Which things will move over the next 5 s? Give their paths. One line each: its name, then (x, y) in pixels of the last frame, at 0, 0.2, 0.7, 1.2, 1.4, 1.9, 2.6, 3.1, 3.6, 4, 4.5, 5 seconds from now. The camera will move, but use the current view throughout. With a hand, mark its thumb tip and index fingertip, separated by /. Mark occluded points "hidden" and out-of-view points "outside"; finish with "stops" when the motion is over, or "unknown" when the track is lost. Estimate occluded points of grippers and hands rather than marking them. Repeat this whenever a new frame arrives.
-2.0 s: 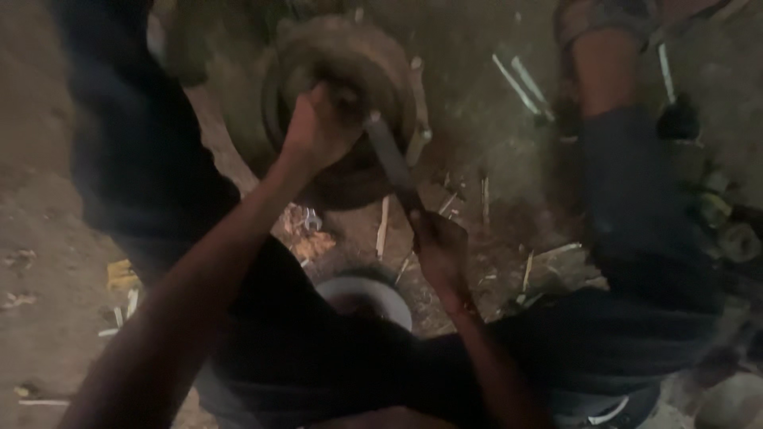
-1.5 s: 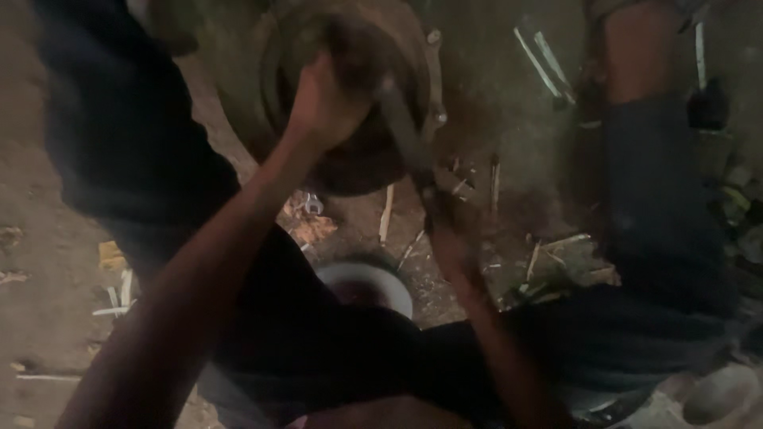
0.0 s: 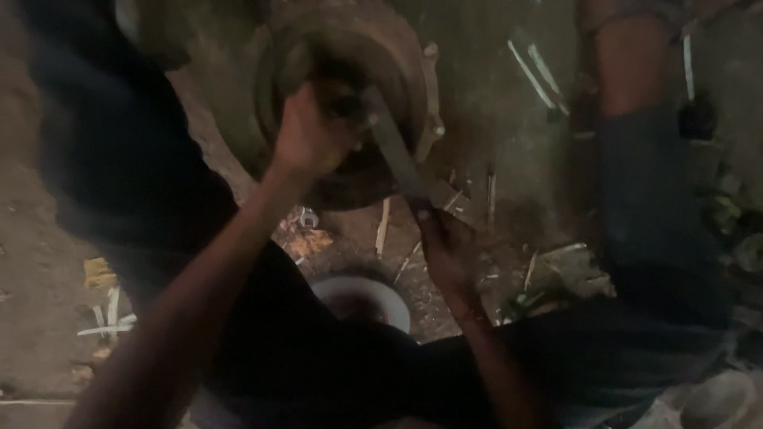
long flat metal blade tool: (398, 161) (405, 155) (401, 159) (403, 161) (421, 140) (423, 139) (420, 139) (405, 174) (411, 171) (422, 160) (408, 157) (404, 187)
dark cylindrical metal part: (341, 104) (345, 74) (341, 93) (338, 92) (343, 55) (344, 51) (349, 48) (351, 96) (353, 92) (356, 70) (342, 70) (351, 111)
left hand: (365, 93)/(354, 79) (370, 90)/(354, 74) (364, 98)/(351, 83) (366, 85)/(355, 70) (361, 86)/(349, 71) (358, 89)/(339, 82) (369, 94)/(354, 81) (380, 98)/(364, 79) (381, 105)/(368, 87) (372, 106)/(355, 88) (370, 96)/(359, 82) (376, 112)/(366, 86)
right hand: (422, 212)/(421, 228) (429, 200)/(426, 220) (428, 206)/(427, 221) (429, 196)/(430, 213) (434, 188)/(432, 198) (433, 182)/(436, 185) (434, 209)/(452, 203) (433, 188)/(432, 208) (432, 213)/(432, 222) (427, 206)/(424, 208) (419, 224)/(417, 211) (420, 215)/(425, 204)

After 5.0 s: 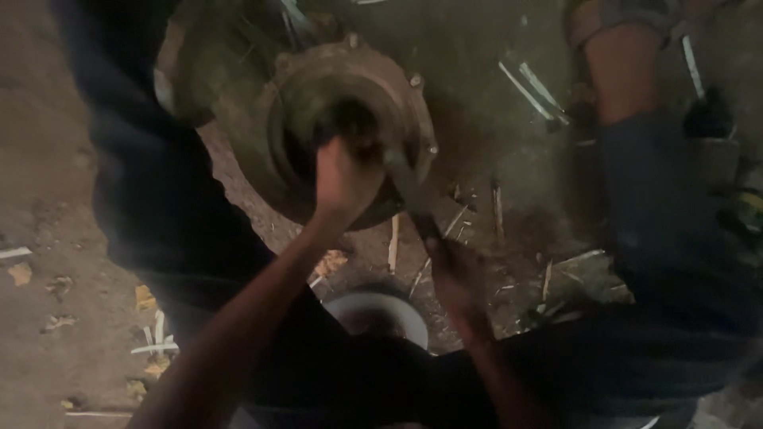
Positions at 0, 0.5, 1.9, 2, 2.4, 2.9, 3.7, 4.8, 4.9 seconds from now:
long flat metal blade tool: (412, 200) (421, 173) (365, 196) (366, 200) (373, 221) (386, 216) (388, 215) (377, 222) (397, 218)
dark cylindrical metal part: (356, 135) (356, 91) (315, 137) (316, 128) (312, 152) (303, 150) (310, 145) (304, 145) (338, 128)
left hand: (380, 134)/(368, 111) (383, 118)/(365, 109) (335, 149)/(329, 127) (317, 139)/(316, 140) (320, 179)/(311, 157) (313, 172)/(308, 156) (320, 175)/(314, 155) (326, 177)/(312, 169) (335, 170)/(325, 166)
right hand: (429, 226)/(435, 215) (434, 212)/(437, 217) (383, 240)/(390, 256) (381, 237)/(388, 256) (393, 243)/(400, 256) (404, 235)/(429, 267) (412, 240)/(433, 269) (406, 249)/(419, 268) (411, 249)/(424, 268)

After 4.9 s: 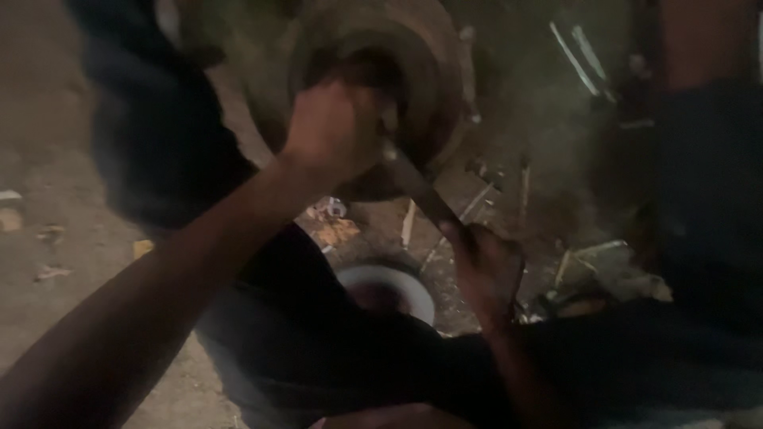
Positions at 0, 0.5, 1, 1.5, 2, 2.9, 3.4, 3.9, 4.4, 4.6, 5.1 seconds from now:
long flat metal blade tool: (417, 188) (413, 191) (417, 192) (409, 190) (414, 195) (419, 194) (380, 178) (378, 175) (378, 187) (357, 158) (359, 158)
dark cylindrical metal part: (361, 83) (357, 83) (361, 81) (336, 88) (339, 100) (327, 121) (326, 81) hidden hidden hidden hidden
left hand: (354, 130)/(343, 125) (351, 135)/(338, 134) (372, 143)/(352, 119) (347, 125)/(327, 103) (357, 147)/(331, 143) (361, 162)/(334, 147) (330, 104)/(318, 102) (307, 58)/(297, 50) (298, 84)/(294, 49) (304, 79)/(300, 61) (295, 72)/(288, 59)
right hand: (430, 223)/(440, 243) (433, 224)/(438, 242) (441, 222)/(448, 245) (430, 217)/(439, 240) (436, 219)/(442, 238) (450, 207)/(467, 217) (403, 217)/(412, 248) (388, 213)/(401, 232) (390, 219)/(401, 230) (383, 215)/(392, 224) (384, 219)/(393, 211)

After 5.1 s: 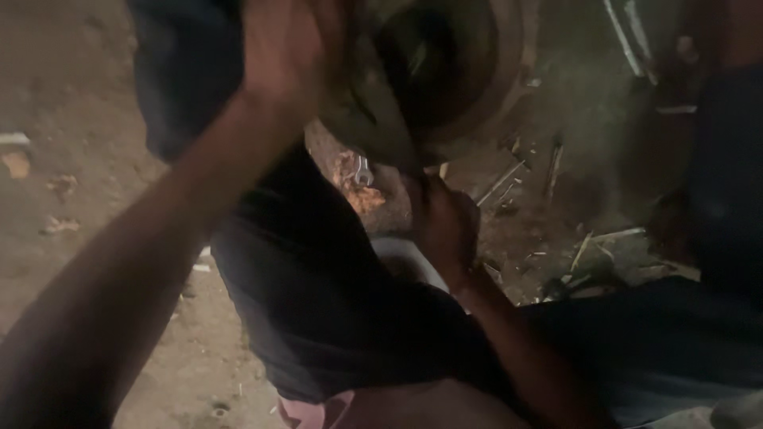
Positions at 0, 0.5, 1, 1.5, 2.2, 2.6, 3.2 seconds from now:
long flat metal blade tool: (391, 125) (413, 166) (393, 136) (428, 179) (447, 169) (454, 166) (410, 147)
left hand: (337, 24)/(328, 11) (352, 22)/outside (342, 32)/outside (364, 58)/(355, 10) (393, 68)/(391, 40) (392, 68)/(394, 43) (356, 65)/(361, 39)
right hand: (413, 190)/(421, 182) (419, 209)/(429, 197) (429, 203)/(439, 221) (443, 201)/(454, 214) (470, 183)/(469, 195) (490, 180)/(486, 197) (460, 178)/(460, 211)

